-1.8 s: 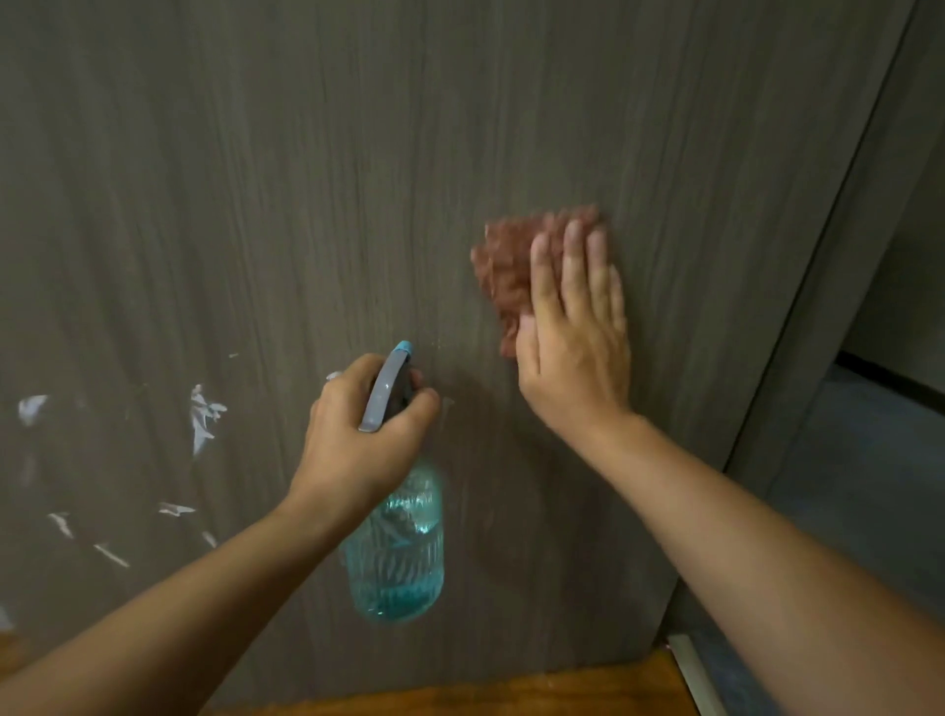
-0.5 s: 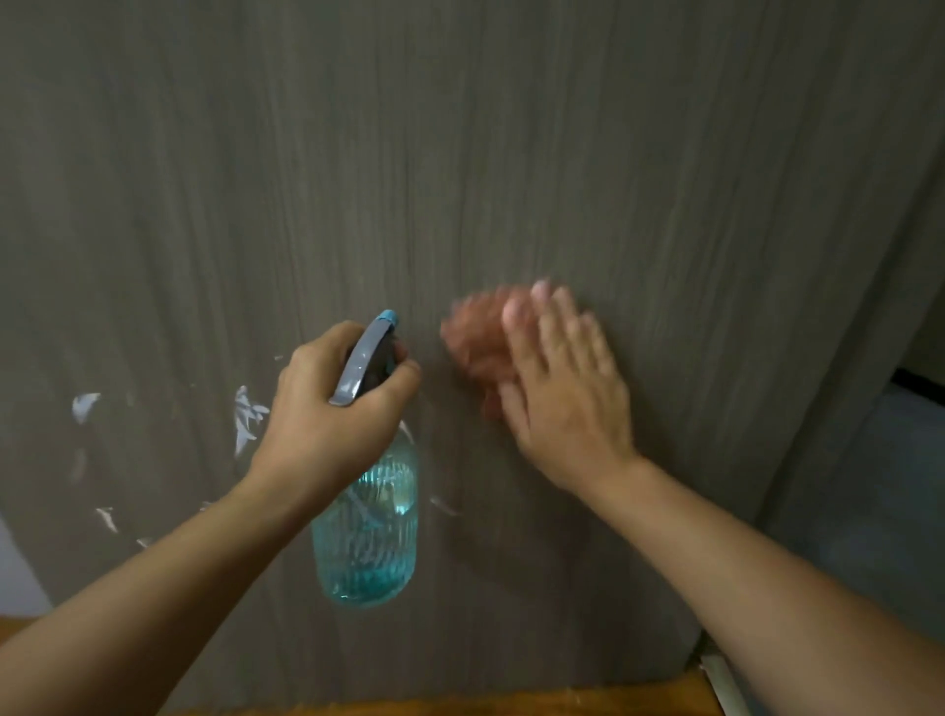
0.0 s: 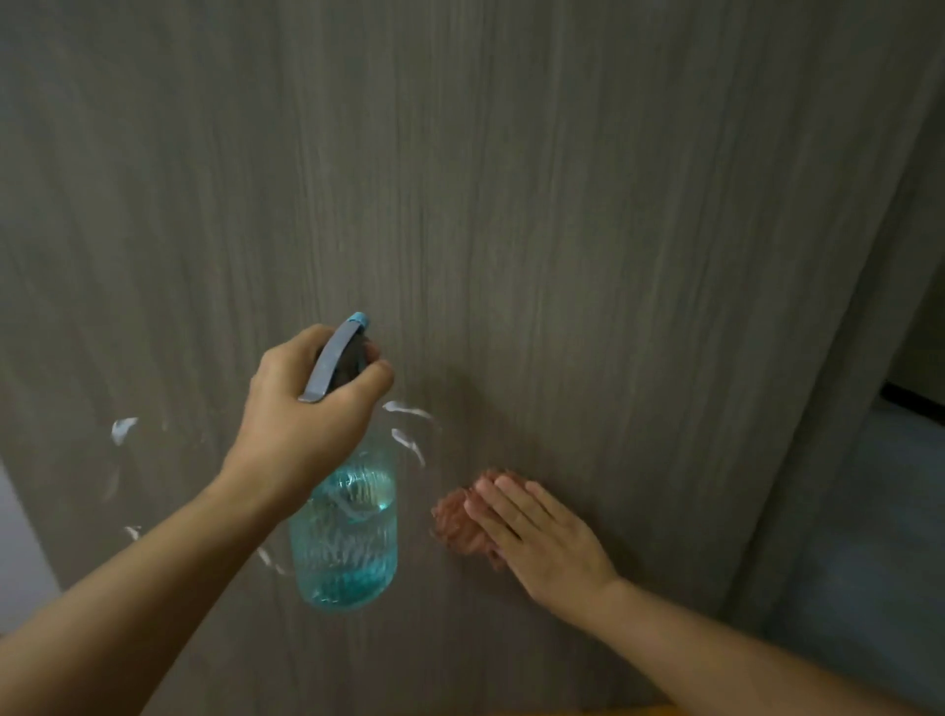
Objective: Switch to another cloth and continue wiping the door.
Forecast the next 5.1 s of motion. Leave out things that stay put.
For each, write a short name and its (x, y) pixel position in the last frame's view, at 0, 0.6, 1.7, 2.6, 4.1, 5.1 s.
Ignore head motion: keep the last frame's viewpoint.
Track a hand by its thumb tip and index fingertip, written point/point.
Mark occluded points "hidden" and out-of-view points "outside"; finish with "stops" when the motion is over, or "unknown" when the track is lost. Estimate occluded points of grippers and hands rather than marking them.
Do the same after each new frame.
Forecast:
teal spray bottle: (345, 490) (356, 592) (290, 531) (241, 546) (242, 543) (189, 604)
pinkish scalloped cloth: (470, 520) (509, 338) (399, 456) (404, 364) (444, 528) (433, 340)
left hand: (382, 362)/(376, 360) (411, 462)/(394, 475) (331, 407)/(320, 422) (292, 414)/(277, 429) (296, 429)/(287, 431) (242, 469)/(229, 480)
right hand: (506, 538)/(478, 489) (508, 372)/(538, 302) (401, 470)/(397, 439) (408, 361)/(418, 355) (446, 540)/(451, 521) (438, 351)/(451, 319)

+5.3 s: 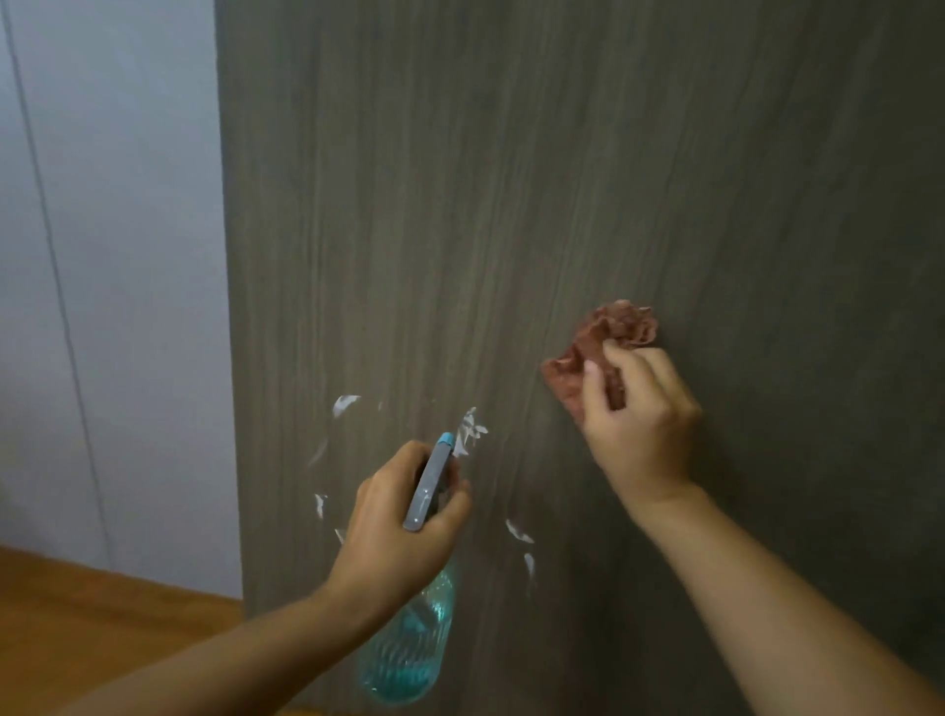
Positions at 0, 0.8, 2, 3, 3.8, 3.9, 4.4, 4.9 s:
teal spray bottle: (415, 590) (380, 589) (385, 588) (412, 655) outside outside (430, 713) (416, 691)
pinkish scalloped cloth: (595, 356) (445, 471) (460, 433) (585, 454) (600, 467) (569, 444) (527, 581) (519, 621)
left hand: (462, 473)/(447, 492) (426, 490)/(410, 491) (423, 488)/(412, 491) (464, 552)/(454, 556) (526, 645)/(518, 646) (516, 645)/(508, 649) (474, 616)/(469, 614) (457, 593)/(456, 592)
right hand: (607, 358)/(614, 348) (444, 485)/(460, 497) (461, 439)/(473, 456) (597, 453)/(603, 448) (615, 476)/(622, 456) (582, 459)/(589, 434) (533, 577)/(535, 584) (527, 614)/(526, 621)

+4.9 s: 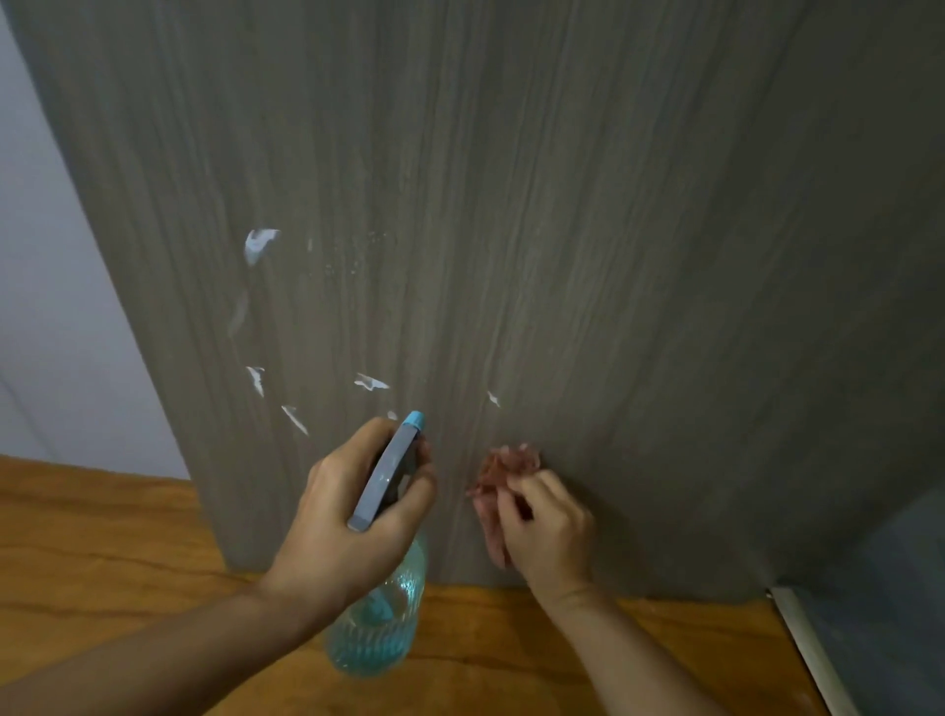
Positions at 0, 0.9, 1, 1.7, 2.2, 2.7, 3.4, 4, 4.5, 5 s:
teal spray bottle: (384, 573) (380, 547) (381, 545) (354, 546) (298, 587) (265, 582) (260, 562) (270, 551) (259, 547) (260, 483)
pinkish scalloped cloth: (501, 490) (519, 346) (504, 383) (518, 329) (466, 332) (369, 423) (356, 435) (343, 420) (342, 416) (432, 158)
left hand: (429, 468)/(427, 467) (422, 441)/(419, 438) (422, 438)/(420, 434) (399, 424)/(389, 433) (353, 467)/(340, 474) (315, 459)/(305, 461) (311, 441)/(296, 446) (319, 430)/(302, 430) (303, 421)/(293, 420) (289, 352)/(278, 352)
right hand: (509, 482)/(508, 489) (536, 344)/(540, 351) (517, 384)/(519, 391) (535, 333)/(543, 315) (478, 346)/(479, 331) (380, 438)/(388, 439) (365, 464)/(373, 461) (349, 458)/(359, 448) (344, 443)/(358, 439) (445, 159)/(458, 133)

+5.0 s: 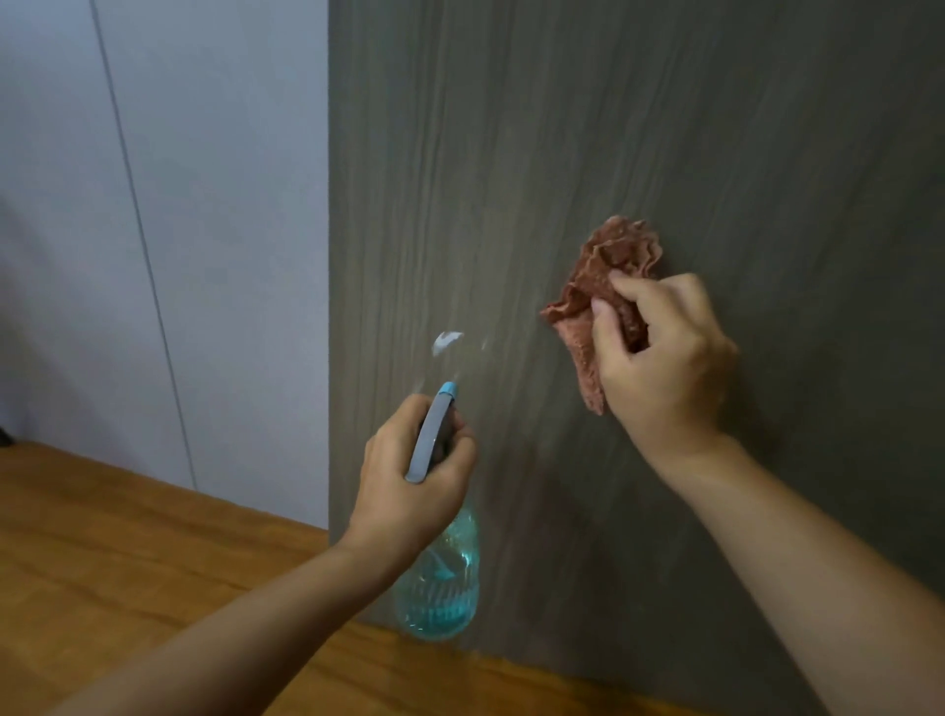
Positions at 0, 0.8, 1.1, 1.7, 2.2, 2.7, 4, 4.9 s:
teal spray bottle: (440, 537) (342, 532) (382, 528) (308, 526) (326, 525) (317, 526) (330, 527) (316, 545)
pinkish scalloped cloth: (600, 295) (446, 352) (478, 248) (406, 458) (430, 335) (421, 347) (414, 486) (425, 483)
left hand: (466, 431)/(460, 430) (380, 423)/(372, 415) (427, 422)/(419, 419) (337, 431)/(336, 421) (355, 427)/(351, 424) (351, 425)/(346, 420) (359, 423)/(355, 420) (353, 435)/(347, 429)
right hand: (612, 298)/(622, 279) (447, 361)/(463, 364) (486, 247)/(500, 249) (406, 477)/(421, 471) (432, 338)/(446, 350) (430, 335)/(442, 341) (415, 493)/(434, 491) (431, 470)/(434, 467)

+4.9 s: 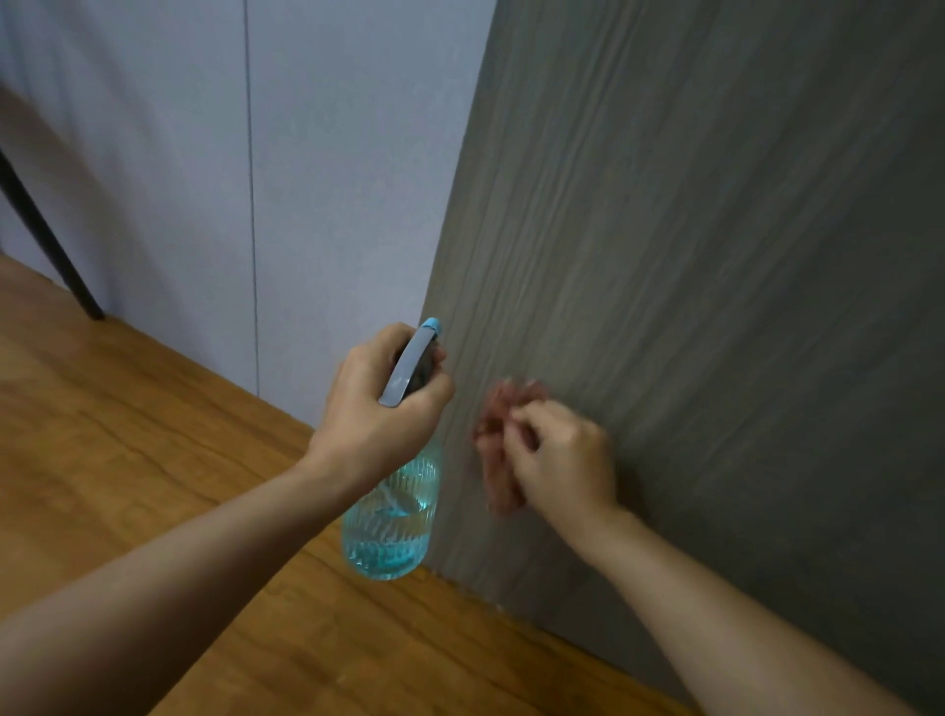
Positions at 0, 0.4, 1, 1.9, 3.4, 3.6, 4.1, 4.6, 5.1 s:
teal spray bottle: (397, 472) (389, 461) (355, 467) (354, 468) (641, 21) hidden hidden hidden hidden
pinkish scalloped cloth: (501, 435) (464, 488) (437, 486) (499, 312) outside hidden hidden hidden hidden
left hand: (449, 370)/(444, 362) (439, 356)/(433, 346) (401, 359)/(395, 351) (402, 363)/(399, 355) outside unknown
right hand: (509, 423)/(513, 422) (471, 466)/(474, 465) (447, 461)/(446, 454) (523, 307)/(529, 294) outside unknown

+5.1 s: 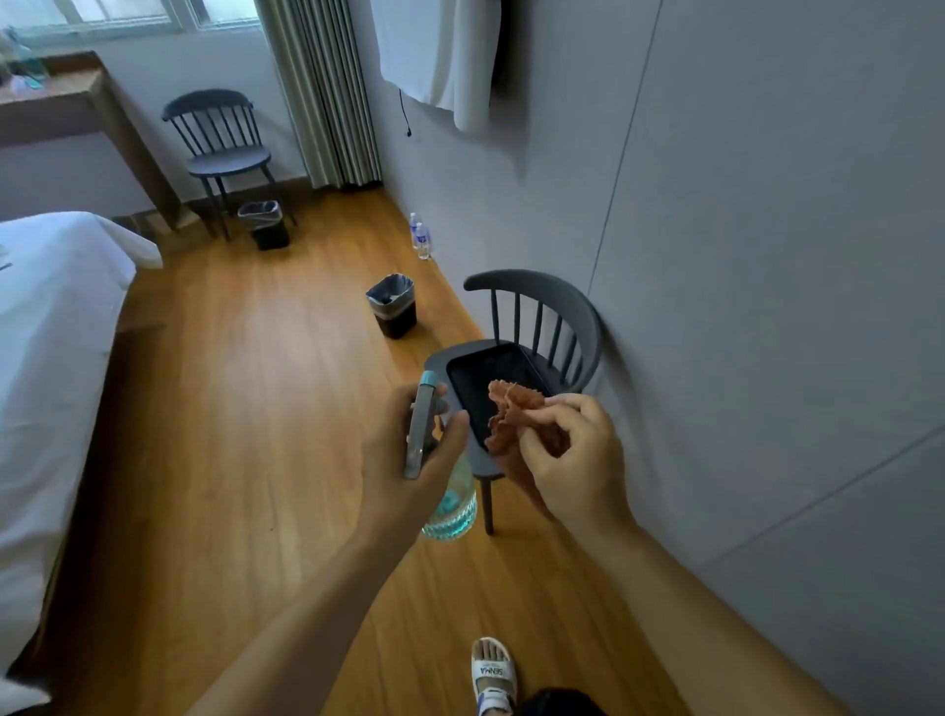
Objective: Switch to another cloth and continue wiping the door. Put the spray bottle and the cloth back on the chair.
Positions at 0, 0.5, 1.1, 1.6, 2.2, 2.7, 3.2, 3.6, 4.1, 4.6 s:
teal spray bottle: (443, 472) (429, 294) (469, 294) (507, 341) (515, 339) stops
pinkish scalloped cloth: (517, 428) (449, 249) (466, 249) (487, 303) (481, 298) (477, 298) (472, 314) (473, 316) (480, 327) (480, 327)
dark brown cloth: (524, 409) (524, 409) (524, 409) (524, 409) (524, 409) (524, 409) (524, 409) (524, 409) (522, 407) (524, 384)
left hand: (463, 414)/(449, 393) (446, 260)/(439, 245) (484, 277)/(484, 262) (521, 328)/(521, 322) (493, 335)/(494, 326) (478, 346)/(486, 349) (465, 364)/(475, 354) (463, 370)/(476, 365) (507, 397)/(524, 388) (516, 375)/(520, 369)
right hand: (523, 428)/(526, 420) (490, 316)/(494, 316) (490, 323)/(492, 322) (498, 364)/(499, 363) (492, 355)/(492, 355) (487, 350)/(498, 347) (477, 370)/(482, 365) (481, 369)/(488, 366) (512, 419)/(527, 407) (520, 384)/(529, 382)

